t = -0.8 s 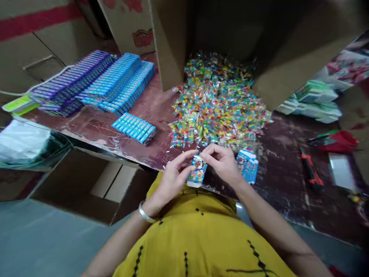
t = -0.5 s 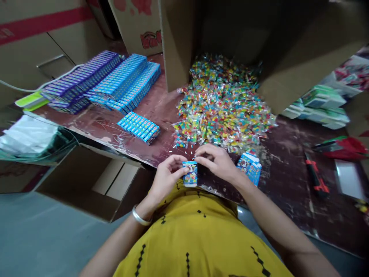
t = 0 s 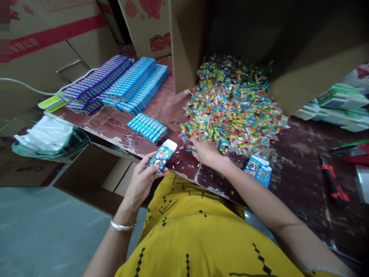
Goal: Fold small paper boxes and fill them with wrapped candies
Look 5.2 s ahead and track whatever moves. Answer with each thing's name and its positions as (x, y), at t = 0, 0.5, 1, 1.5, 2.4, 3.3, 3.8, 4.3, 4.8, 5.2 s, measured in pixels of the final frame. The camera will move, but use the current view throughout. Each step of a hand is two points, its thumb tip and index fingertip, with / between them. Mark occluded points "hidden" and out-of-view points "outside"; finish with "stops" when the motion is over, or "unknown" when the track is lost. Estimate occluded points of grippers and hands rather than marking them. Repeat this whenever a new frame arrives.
small blue printed paper box: (162, 157) (198, 159) (204, 162) (203, 162) (205, 167) (168, 140) (163, 135) stops
small blue printed paper box: (258, 171) (258, 171) (258, 171) (258, 171) (258, 171) (258, 171) (258, 171) (267, 170) (274, 171) (256, 161)
small wrapped candy: (191, 146) (211, 146) hidden hidden hidden hidden hidden hidden hidden hidden
left hand: (162, 165)/(160, 154) (197, 169)/(194, 164) (206, 168)/(202, 164) (208, 169)/(200, 151) (205, 169)/(198, 154) (169, 143)/(166, 142) (193, 146)/(187, 141) (244, 200)/(246, 188) (248, 196)/(249, 183) (239, 173)/(236, 151)
right hand: (194, 151)/(190, 142) (215, 143)/(217, 145) (207, 149)/(206, 152) (209, 158)/(209, 149) (205, 155)/(209, 155) (209, 159)/(207, 153) (263, 158)/(260, 156) (258, 163)/(256, 156) (265, 154)/(265, 156) (253, 151)/(245, 150)

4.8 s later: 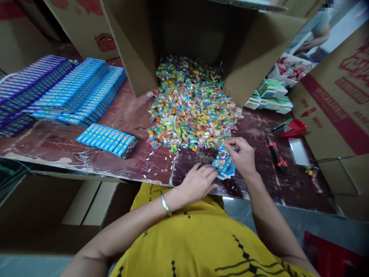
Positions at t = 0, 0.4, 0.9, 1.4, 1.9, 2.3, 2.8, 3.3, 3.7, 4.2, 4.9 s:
small blue printed paper box: (223, 160) (200, 156) (180, 163) (180, 162) (176, 171) (175, 170) (170, 175) (161, 160) (171, 157) (172, 159) (173, 164)
left hand: (218, 185)/(218, 173) (205, 167)/(200, 147) (186, 164)/(191, 160) (182, 164)/(177, 149) (181, 166)/(171, 157) (179, 168)/(171, 154) (175, 165)/(174, 156) (161, 166)/(156, 158) (171, 167)/(168, 164) (178, 166)/(172, 152) (176, 167)/(172, 155)
right hand: (226, 144)/(226, 145) (213, 144)/(207, 144) (194, 160)/(197, 155) (188, 156)/(188, 147) (183, 155)/(187, 153) (178, 153)/(184, 155) (179, 166)/(177, 161) (184, 135)/(186, 137) (194, 135)/(194, 138) (181, 148)/(175, 147) (180, 159)/(178, 156)

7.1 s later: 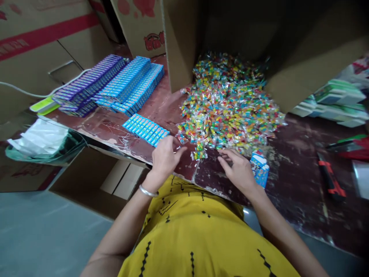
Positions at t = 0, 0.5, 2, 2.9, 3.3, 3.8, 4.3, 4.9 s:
small blue printed paper box: (172, 144) (165, 138) stops
small blue printed paper box: (259, 169) (256, 172) (260, 173) (231, 164) (220, 168) (216, 164) (209, 176) (204, 176)
left hand: (184, 148)/(177, 144) (241, 205)/(247, 191) (250, 195)/(246, 176) (227, 170)/(228, 152) (216, 170)/(219, 170) (209, 166)/(201, 146) (206, 171)/(201, 160) (203, 174)/(199, 157)
right hand: (221, 158)/(218, 153) (260, 161)/(257, 158) (264, 157)/(264, 158) (232, 161)/(225, 146) (220, 171)/(222, 168) (214, 160)/(218, 148) (210, 159)/(214, 157) (204, 158)/(209, 162)

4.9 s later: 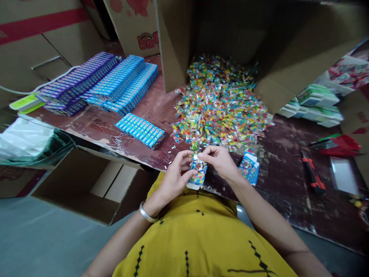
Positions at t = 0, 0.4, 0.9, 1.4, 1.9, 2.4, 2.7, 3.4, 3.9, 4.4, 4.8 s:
small blue printed paper box: (198, 172) (191, 174) (160, 152) (194, 158) (192, 154) (195, 163) (194, 163) (189, 163) (164, 141) (157, 134) (157, 137)
small wrapped candy: hidden hidden (190, 151) (200, 145) hidden hidden hidden hidden hidden hidden hidden
left hand: (198, 172)/(193, 156) (191, 169)/(186, 161) (165, 161)/(160, 151) (194, 168)/(194, 158) (195, 163)/(185, 142) (197, 165)/(186, 152) (195, 167)/(187, 153) (191, 163)/(184, 149) (163, 145)/(159, 144) (156, 137)/(150, 135) (218, 170)/(209, 160)
right hand: (198, 156)/(203, 160) (200, 164)/(195, 159) (192, 157)/(187, 156) (205, 139)/(208, 143) (199, 151)/(199, 143) (198, 154)/(203, 147) (195, 156)/(199, 152) (192, 176)/(189, 149) (198, 163)/(200, 142) (221, 158)/(224, 142) (258, 157)/(254, 156)

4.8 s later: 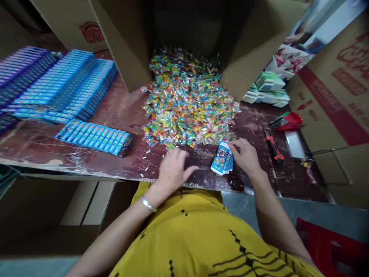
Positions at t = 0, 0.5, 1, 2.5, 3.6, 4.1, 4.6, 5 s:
small blue printed paper box: (223, 158) (226, 158) (226, 158) (172, 162) (172, 170) (168, 165) (163, 173) (159, 179)
left hand: (196, 166)/(186, 157) (215, 169)/(209, 158) (213, 169)/(207, 160) (178, 164)/(177, 151) (179, 172)/(186, 167) (175, 166)/(163, 148) (172, 168)/(168, 158) (170, 170)/(162, 162)
right hand: (230, 145)/(227, 144) (226, 149)/(230, 143) (224, 145)/(227, 146) (205, 151)/(205, 142) (190, 159)/(191, 153) (179, 156)/(179, 145) (177, 157)/(179, 157) (170, 160)/(176, 159)

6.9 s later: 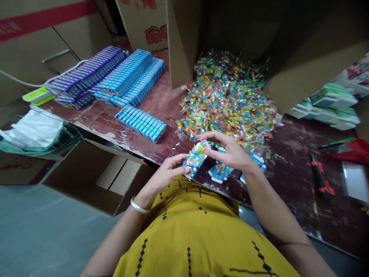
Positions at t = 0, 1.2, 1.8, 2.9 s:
small blue printed paper box: (195, 159) (195, 156) (198, 165) (185, 152)
left hand: (192, 170)/(195, 158) (198, 166)/(193, 147) (200, 165)/(190, 153) (185, 153)/(180, 152)
right hand: (205, 152)/(199, 141) (202, 157)/(201, 148) (200, 154)/(204, 156) (187, 172)/(194, 140)

